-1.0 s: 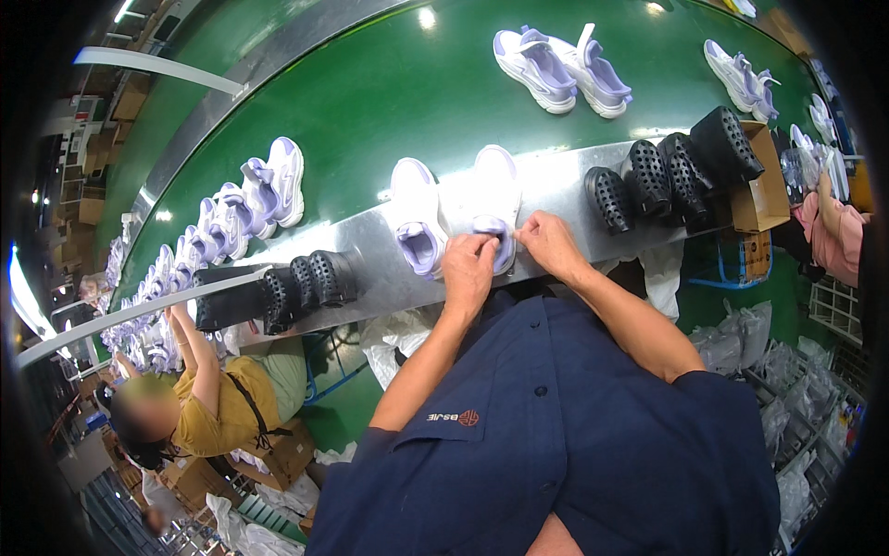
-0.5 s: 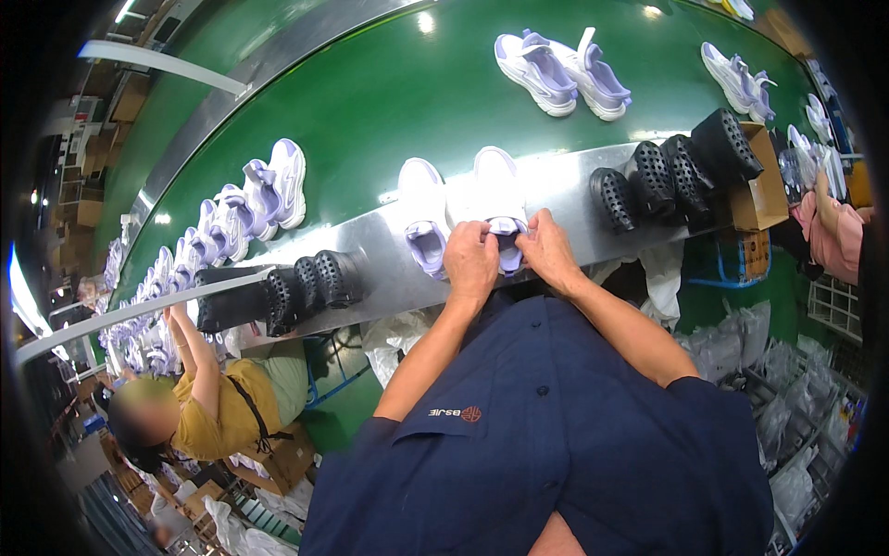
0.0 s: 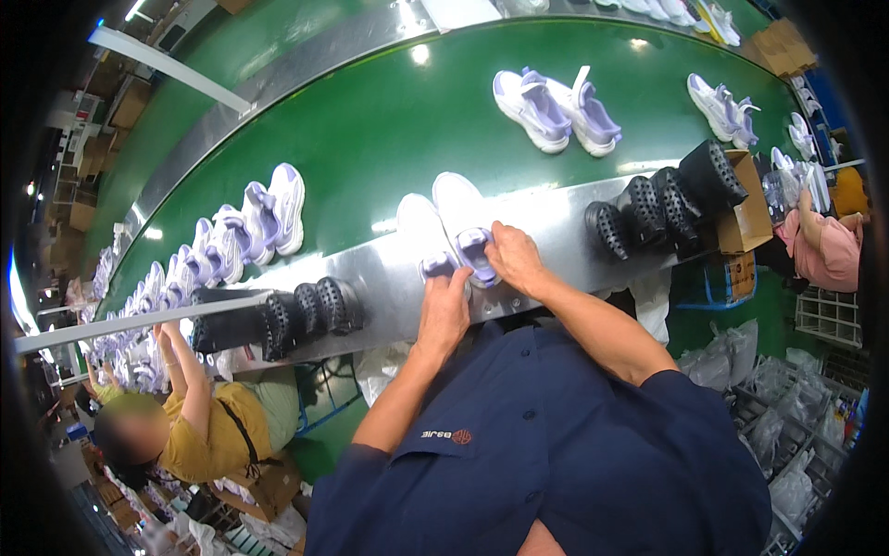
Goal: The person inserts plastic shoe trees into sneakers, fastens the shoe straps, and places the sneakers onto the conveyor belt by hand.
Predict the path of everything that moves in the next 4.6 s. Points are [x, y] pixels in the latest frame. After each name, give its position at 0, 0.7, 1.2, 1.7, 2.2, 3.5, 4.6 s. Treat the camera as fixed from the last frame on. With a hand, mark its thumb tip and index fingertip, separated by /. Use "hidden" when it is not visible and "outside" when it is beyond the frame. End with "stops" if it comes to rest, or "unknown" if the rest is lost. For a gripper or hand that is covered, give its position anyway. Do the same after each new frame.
white and lavender sneaker: [426, 240] [320, 200] stops
white and lavender sneaker: [464, 225] [363, 164] stops
white and lavender sneaker: [531, 110] [531, 110] [511, 123] [478, 249] [475, 262] [466, 250] [474, 240]
white and lavender sneaker: [586, 115] [570, 114] [544, 110] [499, 218] [503, 230] [529, 218] [504, 221]
left hand: [466, 303]/[469, 271] [351, 248]/[340, 226] [438, 323]/[432, 306] [473, 256]/[451, 208] [490, 230]/[480, 223] [492, 292]/[463, 275] [353, 319]/[353, 319]
right hand: [491, 247]/[499, 241] [590, 144]/[588, 135] [539, 140]/[539, 140] [522, 268]/[529, 262] [678, 235]/[694, 240] [540, 238]/[549, 224] [558, 265]/[568, 263]

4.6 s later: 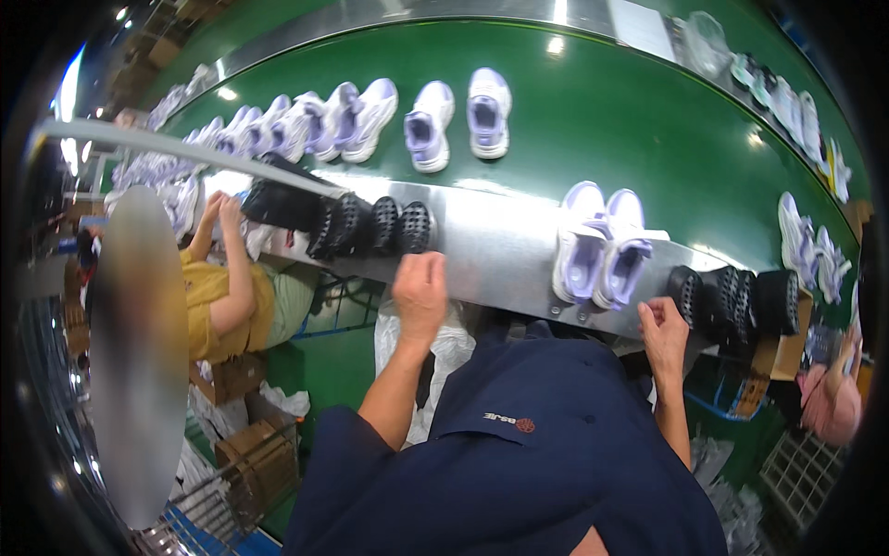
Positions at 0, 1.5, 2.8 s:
white and lavender sneaker: [581, 243] [579, 232] [565, 225]
left hand: [441, 260]/[439, 259] [568, 241]/[555, 222] [575, 251]/[563, 220]
right hand: [643, 304]/[649, 307] [600, 306]/[623, 305] [582, 274]/[596, 263]

